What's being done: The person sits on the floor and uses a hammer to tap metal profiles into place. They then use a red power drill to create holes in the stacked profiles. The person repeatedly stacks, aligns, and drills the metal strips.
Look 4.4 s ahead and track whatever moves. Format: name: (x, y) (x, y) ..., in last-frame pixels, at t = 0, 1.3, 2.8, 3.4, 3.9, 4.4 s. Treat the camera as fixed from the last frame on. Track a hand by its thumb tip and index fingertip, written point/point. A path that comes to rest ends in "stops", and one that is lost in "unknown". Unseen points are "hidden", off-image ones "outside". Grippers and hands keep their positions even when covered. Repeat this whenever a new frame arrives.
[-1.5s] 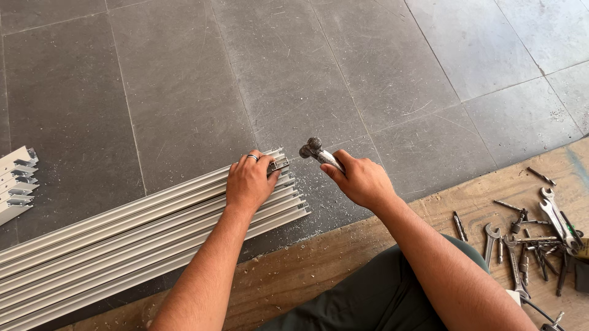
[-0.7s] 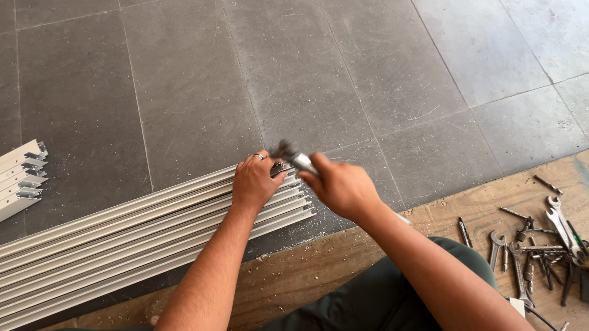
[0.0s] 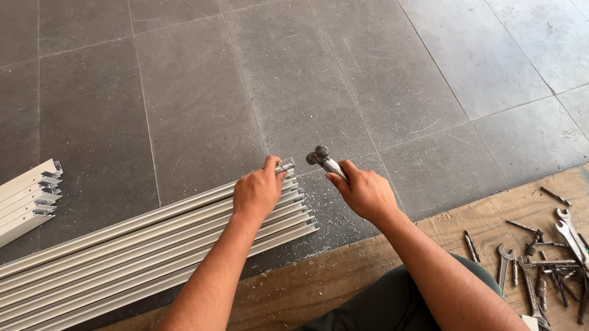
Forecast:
ball-peen hammer with steel handle: (335, 168) (330, 166) (277, 149) (346, 170) (356, 188) (356, 188)
small metal marking jig: (284, 167) (279, 168) (276, 169) (270, 164) (290, 168) (284, 185)
left hand: (284, 174)/(275, 167) (282, 178)/(275, 167) (285, 177)/(278, 169) (280, 170)/(270, 167) (297, 177)/(291, 165) (293, 191)/(290, 178)
right hand: (329, 175)/(341, 170) (328, 177)/(341, 174) (299, 162)/(311, 152) (344, 171)/(358, 164) (314, 165)/(319, 153) (300, 179)/(299, 175)

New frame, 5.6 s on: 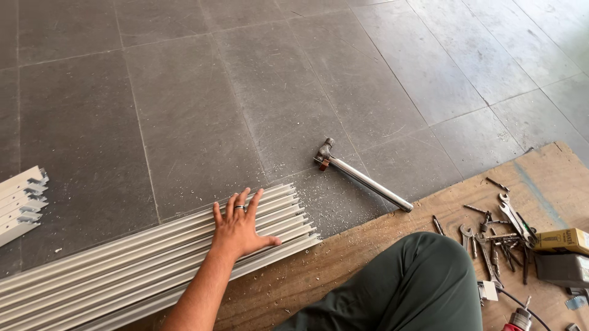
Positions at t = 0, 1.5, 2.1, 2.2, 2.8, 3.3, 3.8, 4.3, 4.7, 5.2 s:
red power drill: (517, 322) (443, 178) (338, 157) (339, 159) (354, 191) (361, 205) (357, 206) (320, 203) (318, 207) (324, 214)
stack of long white metal profiles: (158, 267) hidden hidden hidden (160, 236) (162, 234) (160, 232) (147, 235) (135, 235) (131, 238)
right hand: (480, 298)/(495, 286) (444, 173)/(441, 158) (359, 168)/(341, 153) (362, 170)/(343, 155) (362, 196)/(354, 172) (372, 212)/(360, 186) (365, 212)/(356, 187) (332, 214)/(325, 191) (333, 223)/(315, 197) (345, 231)/(316, 202)

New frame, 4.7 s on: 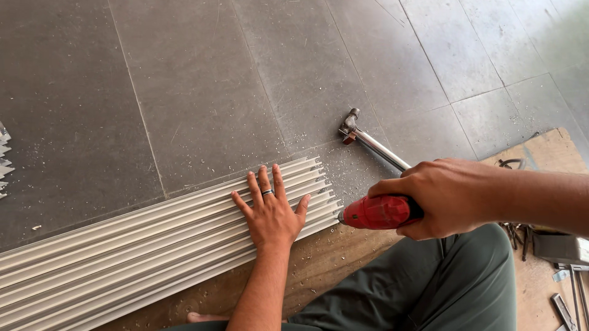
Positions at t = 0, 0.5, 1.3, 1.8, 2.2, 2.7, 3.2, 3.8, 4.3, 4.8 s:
red power drill: (381, 211) (383, 219) (390, 222) (379, 226) (403, 207) (401, 199) (399, 196) (386, 207) (380, 216) (405, 192)
stack of long white metal profiles: (169, 244) (167, 245) (175, 247) (178, 246) (172, 246) (177, 245) (179, 244) (176, 245) (181, 248) (182, 245)
right hand: (403, 233)/(369, 198) (412, 241)/(369, 203) (417, 244)/(371, 217) (415, 238)/(369, 221) (427, 232)/(388, 191) (415, 223)/(384, 181) (413, 219)/(384, 178) (411, 224)/(366, 192) (410, 227)/(365, 214) (420, 216)/(390, 173)

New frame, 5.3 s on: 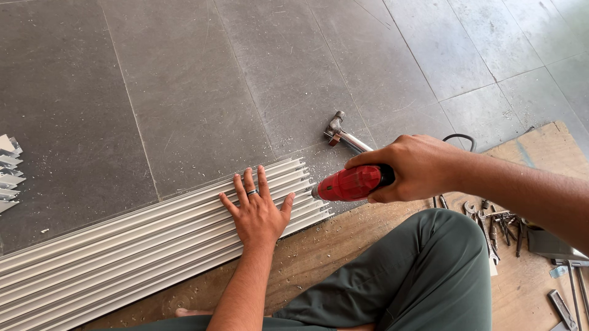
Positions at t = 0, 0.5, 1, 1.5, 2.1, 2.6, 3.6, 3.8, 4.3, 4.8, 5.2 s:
red power drill: (355, 182) (346, 193) (335, 197) (341, 192) (339, 194) (361, 172) (350, 169) (344, 175) (335, 179) (331, 181) (330, 178)
stack of long white metal profiles: (166, 244) (165, 246) (163, 245) (159, 245) (152, 252) (153, 247) (163, 244) (162, 245) (160, 246) (161, 248) (155, 249)
left hand: (290, 195)/(258, 168) (290, 194)/(258, 167) (290, 194)/(258, 167) (290, 192)/(257, 166) (293, 196)/(260, 170) (277, 179)/(246, 166) (281, 181)/(250, 169) (284, 186)/(250, 169) stops
right hand: (366, 204)/(345, 165) (367, 211)/(332, 184) (361, 209)/(320, 186) (370, 203)/(323, 183) (371, 202)/(326, 188) (380, 196)/(346, 158) (367, 192)/(337, 156) (366, 193)/(330, 161) (363, 193)/(321, 166) (366, 185)/(319, 176) (363, 183)/(313, 170)

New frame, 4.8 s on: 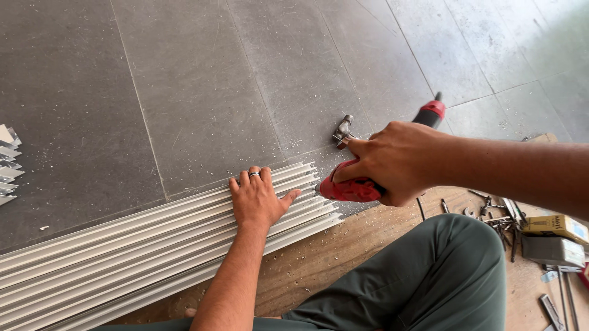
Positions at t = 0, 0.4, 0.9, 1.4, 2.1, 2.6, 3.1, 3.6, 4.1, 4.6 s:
red power drill: (352, 186) (353, 183) (369, 166) (364, 163) (356, 159) (346, 161) (344, 168) (347, 171) (349, 176) (368, 149)
stack of long white metal profiles: (171, 248) (165, 250) (173, 245) (171, 245) (170, 246) (167, 244) (165, 245) (174, 243) (181, 240) (170, 247)
left hand: (298, 192)/(262, 169) (299, 190)/(262, 169) (290, 182)/(264, 168) (291, 182)/(265, 168) (290, 182)/(264, 169) (290, 181)/(264, 169) (290, 181)/(264, 168) (290, 179)/(266, 167) (292, 179)/(268, 168) (288, 174)/(266, 172)
right hand: (389, 191)/(340, 180) (387, 189)/(335, 175) (391, 188)/(359, 151) (383, 185)/(353, 148) (376, 179)/(343, 145) (368, 178)/(335, 148) (373, 178)/(329, 157) (384, 174)/(335, 167) (385, 174)/(338, 173) (391, 172)/(353, 135)

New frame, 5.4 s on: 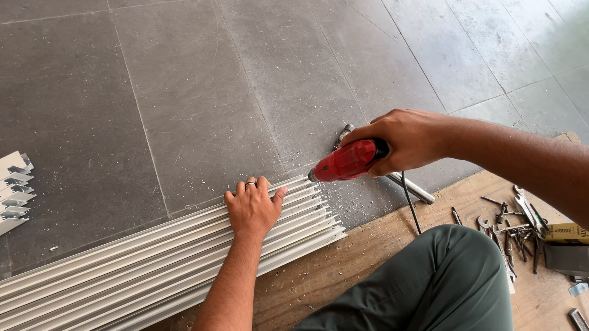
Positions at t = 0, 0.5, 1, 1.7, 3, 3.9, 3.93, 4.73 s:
red power drill: (351, 160) (348, 160) (346, 161) (339, 173) (329, 168) (525, 246) (530, 257) outside
stack of long white metal profiles: (172, 264) (171, 264) (172, 263) (168, 266) (169, 263) (155, 276) (154, 277) (150, 285)
left hand: (284, 189)/(261, 185) (284, 189)/(261, 186) (284, 189)/(262, 186) (282, 189)/(260, 185) (281, 188)/(260, 185) (280, 210)/(252, 173) (282, 216)/(254, 176) (268, 272)/(259, 212)
right hand: (371, 178)/(340, 144) (367, 179)/(336, 145) (362, 180)/(338, 144) (361, 194)/(332, 160) (361, 161)/(320, 173) (517, 287)/(532, 253) (517, 295)/(533, 261) outside/(539, 316)

